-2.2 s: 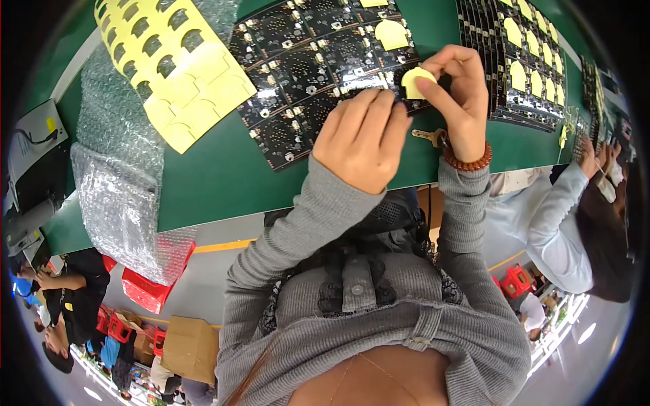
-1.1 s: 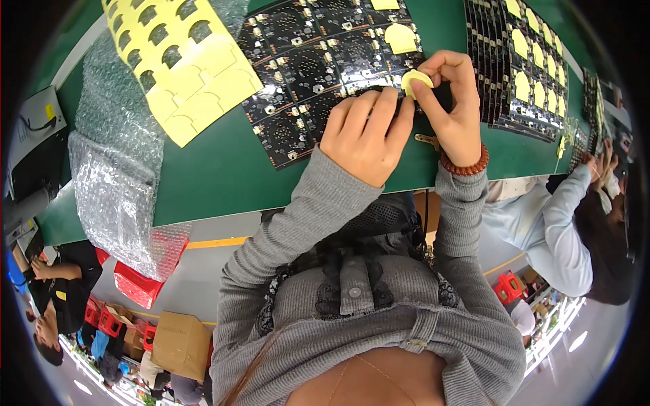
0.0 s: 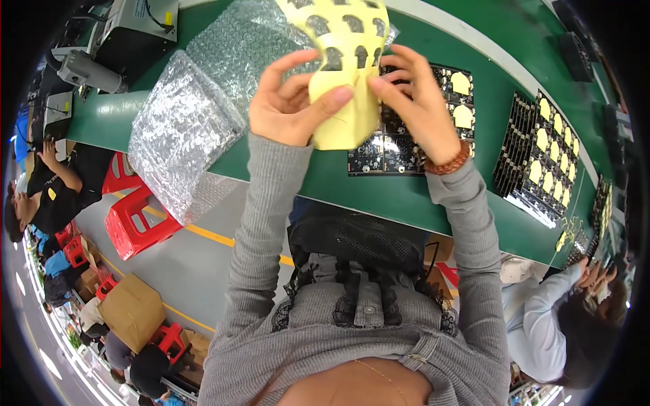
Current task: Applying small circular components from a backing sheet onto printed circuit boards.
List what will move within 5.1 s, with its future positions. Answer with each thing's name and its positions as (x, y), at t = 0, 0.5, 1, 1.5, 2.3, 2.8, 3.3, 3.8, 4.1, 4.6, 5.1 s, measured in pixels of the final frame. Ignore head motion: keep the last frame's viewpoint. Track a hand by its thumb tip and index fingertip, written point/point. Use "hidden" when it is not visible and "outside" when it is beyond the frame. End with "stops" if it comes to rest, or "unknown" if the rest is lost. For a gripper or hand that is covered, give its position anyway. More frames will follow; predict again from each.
yellow backing sheet: (343, 63) (399, 73) (399, 72) (379, 70) (313, 46) stops
yellow arch-shaped sticker: hidden hidden (387, 102) (381, 101) (439, 77) (432, 76) stops
left hand: (343, 90)/(309, 55) (371, 87)/(370, 73) (366, 86)/(375, 75) (352, 79)/(361, 77) (413, 54)/(409, 44) (411, 62)/(410, 50) (411, 55)/(407, 48) (411, 55)/(408, 48) (423, 61)/(417, 45) (417, 67)/(412, 49) (414, 65)/(410, 49)
right hand: (374, 81)/(383, 57) (427, 75)/(424, 66) (427, 69)/(440, 59) (384, 110)/(406, 72) (437, 78)/(447, 68) (437, 77)/(447, 72) (434, 76)/(444, 71) (434, 78)/(443, 73) (432, 76)/(441, 72) (429, 79)/(438, 63) (439, 74)/(458, 57)

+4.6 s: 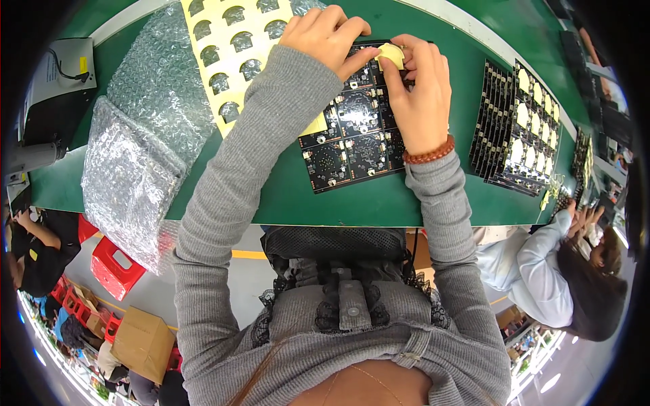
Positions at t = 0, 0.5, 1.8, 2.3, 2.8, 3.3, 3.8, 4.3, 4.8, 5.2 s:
left hand: (371, 49)/(363, 30) (368, 47)/(360, 29) (369, 47)/(361, 28) (368, 48)/(361, 29) (384, 63)/(397, 50) (377, 71)/(395, 58) (377, 71)/(398, 56) (374, 74)/(396, 60) outside unknown
right hand: (387, 62)/(396, 43) (399, 56)/(421, 34) (409, 61)/(412, 61) (407, 62)/(411, 63) (412, 60)/(422, 60) (406, 62)/(416, 63) (402, 64)/(413, 59) (399, 66)/(407, 57) unknown

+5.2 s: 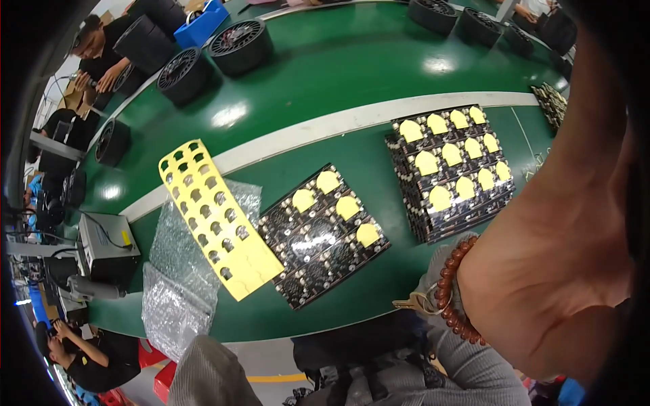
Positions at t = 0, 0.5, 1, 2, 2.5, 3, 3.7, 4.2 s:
yellow backing sheet: (216, 218) (216, 218) (216, 218) (208, 215) (218, 217) (205, 190) (291, 121) (284, 109)
left hand: (206, 125)/(175, 102) (176, 112)/(149, 97) (134, 158)/(114, 155) (78, 245)/(77, 251) (79, 308)/(85, 315) (97, 399)/outside (296, 168)/(282, 173) (276, 121)/(274, 94)
right hand: (487, 189)/(575, 129) (551, 168)/(592, 136) (541, 148)/(568, 121) (238, 254)/(233, 211) (251, 245)/(238, 198) (230, 175)/(229, 126) (301, 88)/(319, 63) (288, 81)/(306, 57)

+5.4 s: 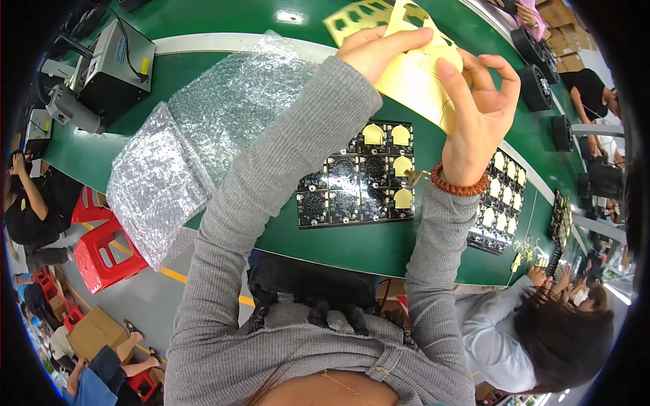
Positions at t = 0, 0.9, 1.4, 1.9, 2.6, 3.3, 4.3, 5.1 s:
yellow backing sheet: (414, 56) (360, 105) (362, 113) (363, 115) (361, 111) (366, 89) (383, 102) (379, 103)
left hand: (425, 32)/(423, 37) (371, 138)/(377, 121) (370, 144)/(383, 124) (370, 145)/(380, 121) (373, 144)/(382, 120) (360, 106)/(344, 66) (378, 144)/(390, 126) (379, 133)/(384, 121)
right hand: (441, 64)/(482, 53) (382, 164)/(400, 146) (380, 168)/(394, 153) (380, 166)/(393, 153) (384, 168)/(391, 152) (401, 127)/(403, 113) (408, 128)/(388, 128) (393, 147)/(429, 144)

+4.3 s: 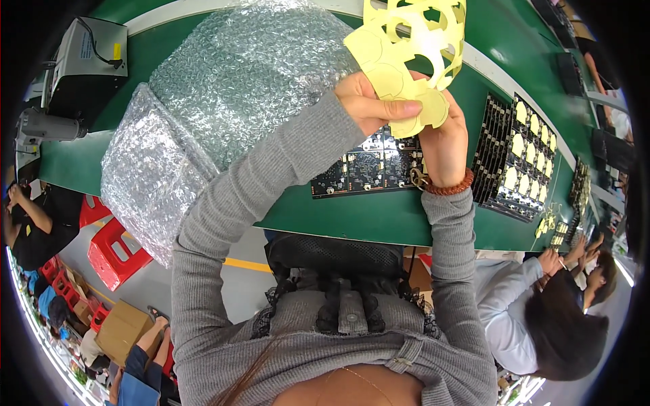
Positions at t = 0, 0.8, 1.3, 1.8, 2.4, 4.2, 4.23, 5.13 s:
yellow backing sheet: (411, 51) (407, 51) (404, 62) (413, 74) (411, 74) (388, 37) (390, 33) (422, 39)
yellow arch-shaped sticker: (431, 108) (430, 103) (452, 118) (401, 169) (399, 165) (387, 170) (401, 166) (401, 166)
left hand: (411, 101)/(420, 79) (411, 87)/(412, 73) (381, 69)/(361, 45) (415, 119)/(425, 98) (414, 128)/(415, 102) (376, 68)/(360, 37) (378, 69)/(361, 37) (403, 79)/(380, 49)
right hand: (441, 82)/(417, 82) (427, 104)/(470, 103) (450, 116)/(490, 110) (404, 169)/(425, 140) (402, 165)/(424, 139) (409, 169)/(413, 148) (414, 158)/(416, 136) (454, 70)/(450, 63)

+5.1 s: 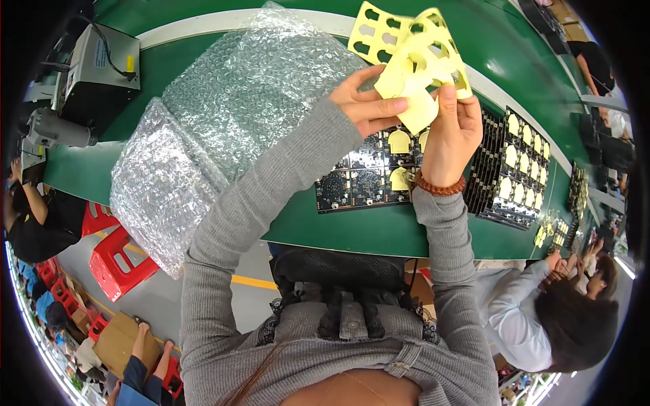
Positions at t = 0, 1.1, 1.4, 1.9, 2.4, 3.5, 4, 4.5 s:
yellow backing sheet: (418, 61) (400, 54) (411, 53) (408, 56) (409, 56) (410, 58) (406, 58) (406, 54)
yellow arch-shaped sticker: (417, 112) (398, 108) (386, 84) (370, 59) (402, 99) (408, 104) (401, 107) (408, 87)
left hand: (402, 99)/(380, 70) (396, 97)/(385, 62) (386, 80)/(386, 57) (380, 71)/(373, 50) (398, 96)/(384, 60) (380, 85)/(379, 65) (381, 82)/(385, 72) (385, 87)/(383, 81)
right hand: (448, 89)/(444, 83) (421, 88)/(407, 78) (434, 81)/(425, 73) (415, 90)/(446, 83) (422, 92)/(416, 88) (417, 97)/(414, 97) (405, 106)/(407, 99) (413, 96)/(428, 72)

